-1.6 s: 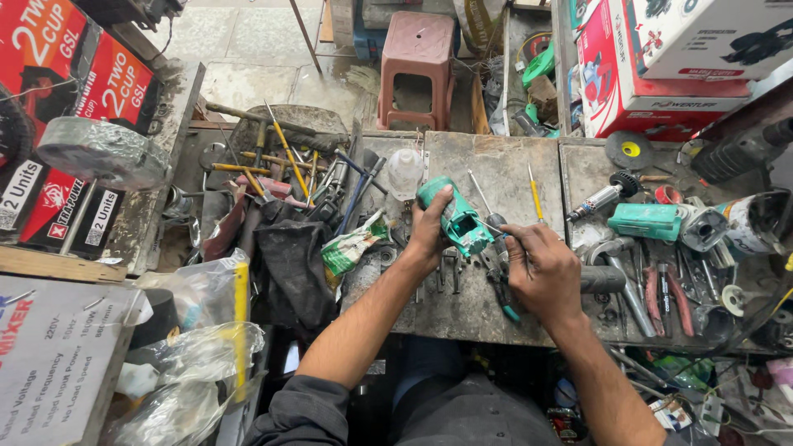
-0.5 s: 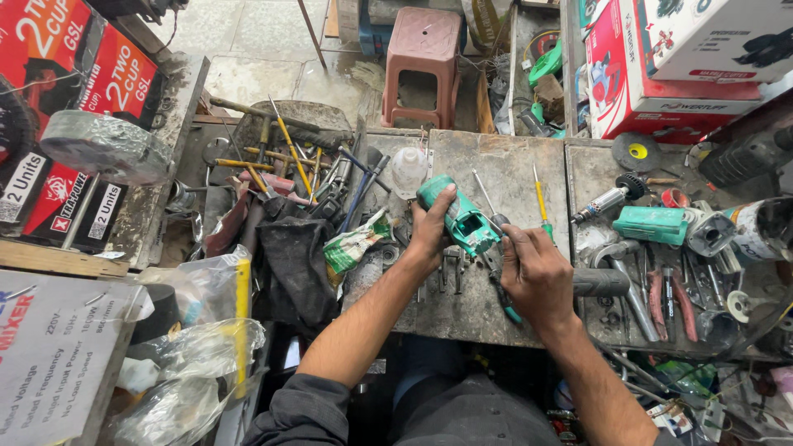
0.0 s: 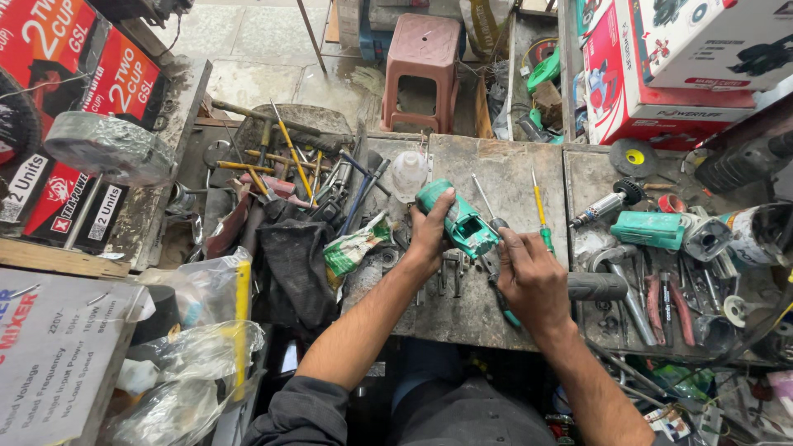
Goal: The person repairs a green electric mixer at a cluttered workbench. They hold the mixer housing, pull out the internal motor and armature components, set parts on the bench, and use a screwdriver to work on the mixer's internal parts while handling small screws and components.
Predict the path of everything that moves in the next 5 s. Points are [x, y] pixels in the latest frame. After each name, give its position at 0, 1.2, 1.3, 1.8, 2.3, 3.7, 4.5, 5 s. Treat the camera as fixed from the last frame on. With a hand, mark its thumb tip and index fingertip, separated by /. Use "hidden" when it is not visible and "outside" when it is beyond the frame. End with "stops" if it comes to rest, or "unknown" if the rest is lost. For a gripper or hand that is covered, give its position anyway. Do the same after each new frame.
green motor housing: [456, 218] [458, 220] [458, 219] [462, 223] [454, 217] [486, 225] [475, 219] [474, 218]
screwdriver with green handle and yellow shaft: [543, 221] [543, 221] [543, 221] [543, 221] [543, 221] [543, 221] [575, 210] [620, 215]
small thin blue-handled screwdriver: [496, 232] [499, 234] [501, 233] [496, 238] [522, 242] [490, 265] stops
left hand: [451, 192]/[437, 194] [455, 196]/[433, 191] [455, 197]/[432, 190] [463, 199]/[437, 188] [453, 195]/[434, 188] [490, 230]/[468, 200] [499, 234]/[454, 200] [494, 228]/[466, 184]
right hand: [502, 247]/[503, 229] [505, 245]/[506, 234] [507, 243]/[508, 232] [497, 245]/[500, 235] [528, 248]/[528, 237] [548, 252]/[564, 245] [579, 228]/[590, 221] [625, 246]/[653, 245]

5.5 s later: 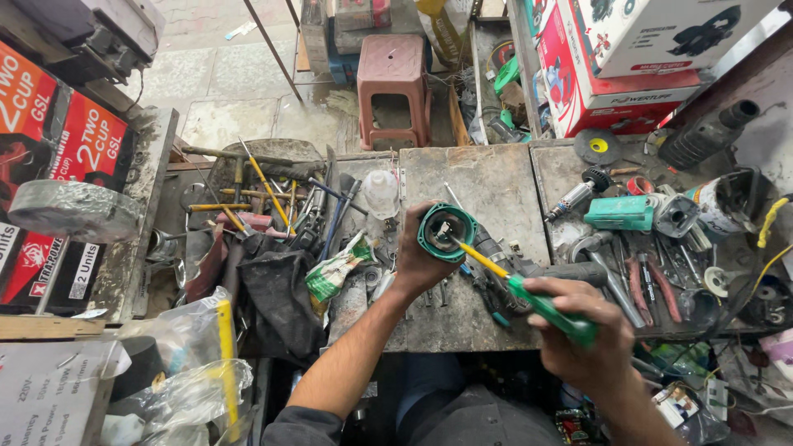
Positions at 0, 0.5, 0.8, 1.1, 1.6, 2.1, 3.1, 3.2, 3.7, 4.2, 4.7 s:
screwdriver with green handle and yellow shaft: [511, 280] [480, 261] [482, 260] [483, 260] [480, 257] [478, 260] [478, 256] [475, 253] [474, 254] [492, 259] [483, 250]
right hand: [531, 313]/[565, 299] [484, 294]/[503, 282] [484, 294]/[505, 281] [485, 295]/[505, 282] [484, 292]/[503, 279] [484, 290]/[498, 282] [492, 287]/[494, 270] [488, 285]/[491, 269] [484, 287]/[494, 269] [491, 288]/[514, 280] [485, 276]/[505, 264]

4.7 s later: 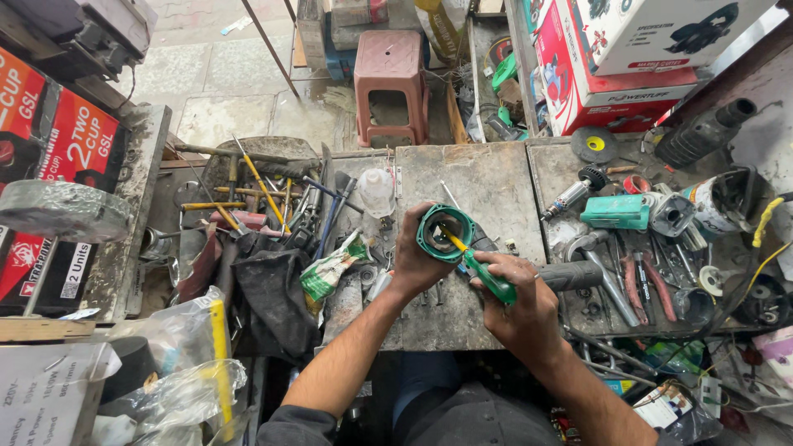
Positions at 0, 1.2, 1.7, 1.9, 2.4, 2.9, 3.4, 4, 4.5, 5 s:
green motor housing: [445, 233] [444, 232] [448, 236] [451, 236] [458, 239] [462, 240] [447, 232] [448, 232] [424, 233] [412, 227]
screwdriver with green handle and yellow shaft: [470, 255] [473, 251] [470, 252] [472, 254] [474, 257] [474, 255] [544, 270] [533, 245] [528, 232] [520, 233]
left hand: [464, 247]/[434, 205] [463, 247]/[434, 205] [465, 250]/[437, 207] [468, 251]/[439, 209] [474, 255]/[447, 211] [477, 257]/[456, 214] [467, 251]/[443, 206] [464, 250]/[442, 208] [410, 208]/[421, 202] [391, 203]/[432, 216]
right hand: [474, 279]/[494, 267] [483, 274]/[501, 261] [477, 271]/[494, 258] [479, 274]/[496, 260] [480, 281]/[488, 266] [471, 275]/[490, 250] [529, 275]/[541, 267] [522, 246]/[529, 234] [495, 271]/[525, 225] [488, 283]/[506, 237]

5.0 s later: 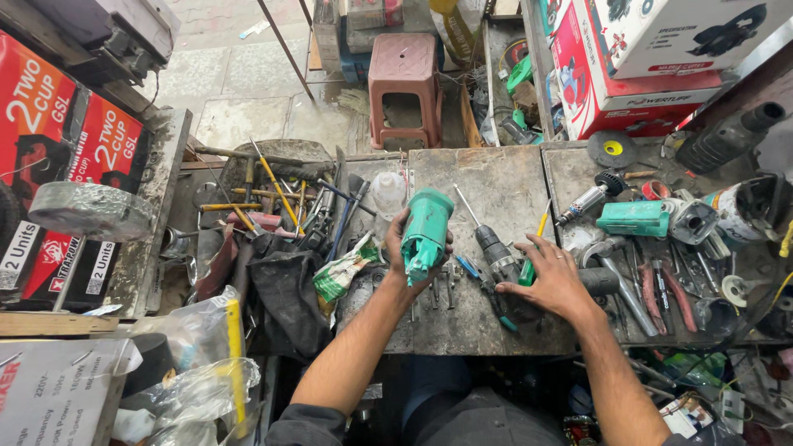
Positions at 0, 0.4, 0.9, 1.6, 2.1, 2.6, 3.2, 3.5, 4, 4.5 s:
small thin blue-handled screwdriver: [471, 270] [471, 270] [471, 270] [471, 270] [454, 263] [462, 243] [450, 238] [456, 240] [459, 236] [455, 241]
left hand: [404, 208]/[445, 222] [399, 209]/[439, 219] [396, 208]/[436, 215] [396, 204]/[426, 207] [396, 204]/[422, 211] [398, 206]/[425, 215] [401, 206]/[425, 215] [404, 208]/[428, 217] stops
right hand: [501, 290]/[519, 244] [497, 265]/[511, 236] [479, 266]/[483, 248] [494, 242]/[493, 234] [451, 266]/[452, 252] [470, 247]/[470, 239] [456, 246]/[462, 244] [463, 243]/[464, 239] [474, 245]/[471, 241] [470, 243]/[469, 241]

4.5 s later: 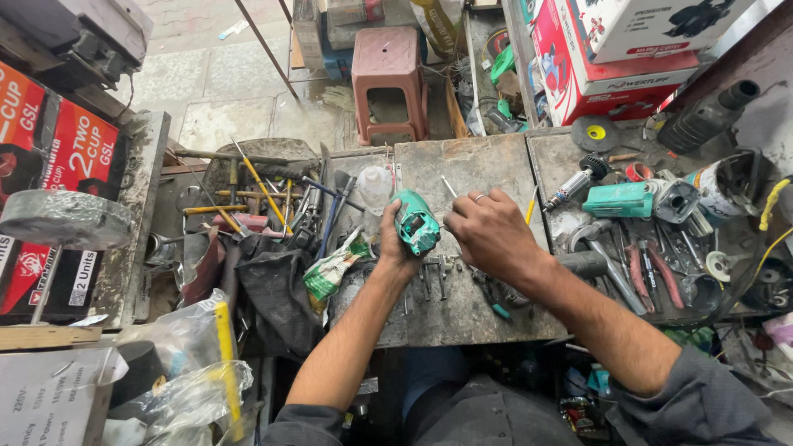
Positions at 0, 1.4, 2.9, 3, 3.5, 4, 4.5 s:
right hand: [461, 229]/[459, 227] [455, 232]/[453, 225] [453, 238]/[449, 226] [454, 238]/[450, 227] [444, 236]/[443, 226] stops

